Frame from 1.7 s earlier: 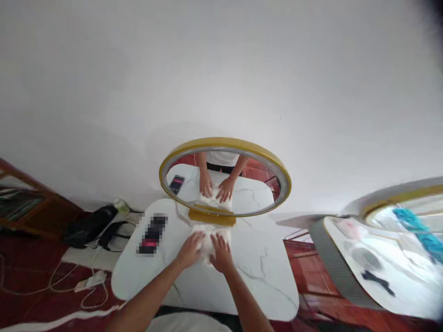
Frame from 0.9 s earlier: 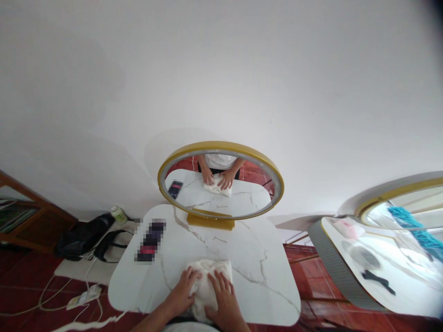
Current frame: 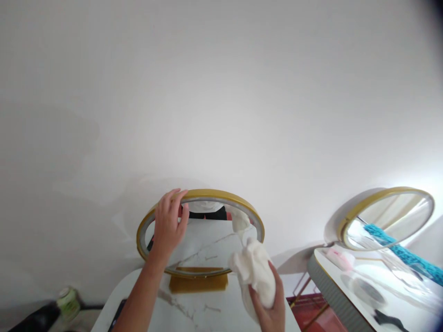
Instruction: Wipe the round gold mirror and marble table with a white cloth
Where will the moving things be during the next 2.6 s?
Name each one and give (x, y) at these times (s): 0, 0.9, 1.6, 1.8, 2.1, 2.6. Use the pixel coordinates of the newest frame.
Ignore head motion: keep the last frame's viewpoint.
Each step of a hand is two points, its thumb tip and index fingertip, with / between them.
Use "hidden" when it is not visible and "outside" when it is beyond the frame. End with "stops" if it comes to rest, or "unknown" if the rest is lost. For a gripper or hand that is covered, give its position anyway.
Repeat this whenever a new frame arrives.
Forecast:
white cloth: (255, 275) (214, 198) (236, 206) (245, 210) (236, 205) (212, 200)
left hand: (187, 206)/(187, 192) (190, 192)/(189, 196) (189, 190)/(189, 198) (188, 189)/(188, 197) (189, 190)/(189, 197) (192, 195)/(189, 196)
right hand: (255, 286)/(270, 266) (203, 214)/(213, 189) (236, 215)/(244, 198) (245, 220)/(256, 205) (227, 222)/(241, 199) (201, 217)/(203, 195)

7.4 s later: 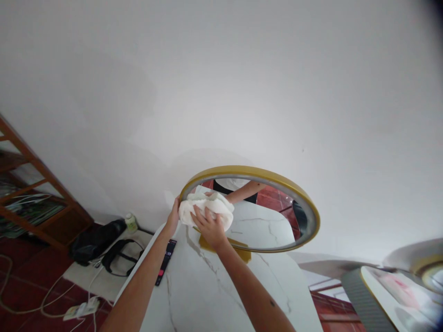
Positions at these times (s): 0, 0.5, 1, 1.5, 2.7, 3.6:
white cloth: (204, 214) (207, 220) (211, 230) (206, 228) (217, 242) (221, 245)
right hand: (201, 224)/(192, 214) (200, 229)/(191, 221) (204, 238)/(197, 231) (197, 234)/(190, 226) (210, 246)/(204, 236) (215, 250)/(210, 239)

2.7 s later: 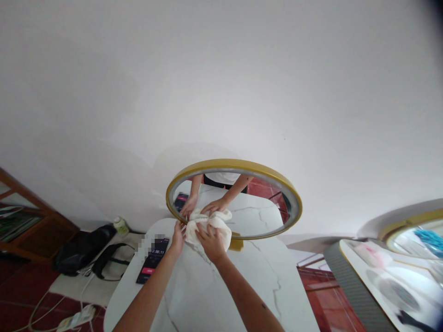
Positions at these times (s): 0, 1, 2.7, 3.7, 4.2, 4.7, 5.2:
white cloth: (209, 235) (213, 238) (208, 222) (204, 210) (202, 211) (212, 199) (207, 230)
left hand: (179, 221)/(186, 218) (184, 226)/(189, 222) (171, 198)/(166, 187) stops
right hand: (201, 240)/(195, 232) (207, 243)/(201, 233) (202, 229)/(194, 218) (198, 222)/(188, 211) (198, 222)/(188, 209) (207, 211)/(199, 196) (203, 237)/(193, 221)

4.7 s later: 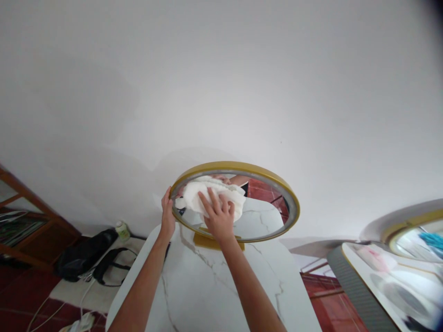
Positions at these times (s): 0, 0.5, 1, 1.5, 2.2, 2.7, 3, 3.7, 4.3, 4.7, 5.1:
white cloth: (213, 199) (208, 231) (214, 189) (209, 229) (212, 201) (211, 214) (222, 195) (225, 230) (285, 210) (265, 214) (278, 204)
left hand: (171, 200)/(168, 189) (171, 200)/(169, 189) (171, 201)/(169, 189) (171, 200)/(169, 189) (172, 200)/(169, 189) (172, 200)/(170, 189) (172, 200)/(169, 189) (178, 194)/(174, 183) (257, 184)/(267, 166) stops
right hand: (208, 212)/(201, 196) (204, 239)/(194, 222) (208, 202)/(204, 183) (204, 234)/(195, 221) (208, 213)/(200, 197) (208, 224)/(200, 208) (214, 206)/(214, 188) (222, 240)/(215, 219) (278, 215)/(291, 199) (254, 220)/(254, 203) (270, 209)/(275, 191)

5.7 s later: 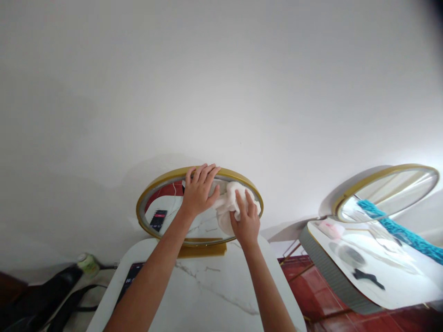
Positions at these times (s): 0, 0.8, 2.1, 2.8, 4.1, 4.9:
white cloth: (236, 207) (238, 209) (240, 215) (245, 222) (261, 227) (263, 214)
left hand: (218, 185)/(222, 168) (220, 184)/(221, 169) (220, 183)/(220, 169) (221, 184)/(221, 169) (250, 194)/(256, 179) (251, 194)/(254, 180)
right hand: (236, 211)/(236, 193) (240, 212)/(244, 196) (242, 217)/(250, 202) (247, 224)/(255, 209) (256, 228)/(260, 213) (264, 211)/(270, 194)

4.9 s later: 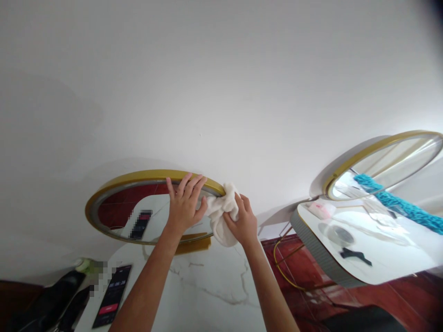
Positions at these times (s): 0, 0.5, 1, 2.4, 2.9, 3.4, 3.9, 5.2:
white cloth: (225, 216) (227, 216) (226, 231) (216, 231) (220, 243) (213, 229) (200, 238) (179, 245)
left hand: (205, 197)/(208, 180) (204, 196)/(208, 178) (193, 248)/(192, 244) (188, 240)/(189, 239) (188, 239)/(191, 236) (187, 241)/(189, 239) (166, 247)/(167, 243) (149, 251)/(153, 245)
right hand: (227, 211)/(233, 191) (228, 215)/(235, 198) (225, 238)/(222, 224) (218, 237)/(206, 226) (223, 247)/(207, 234) (213, 236)/(201, 226) (204, 246)/(189, 234) (182, 253)/(166, 241)

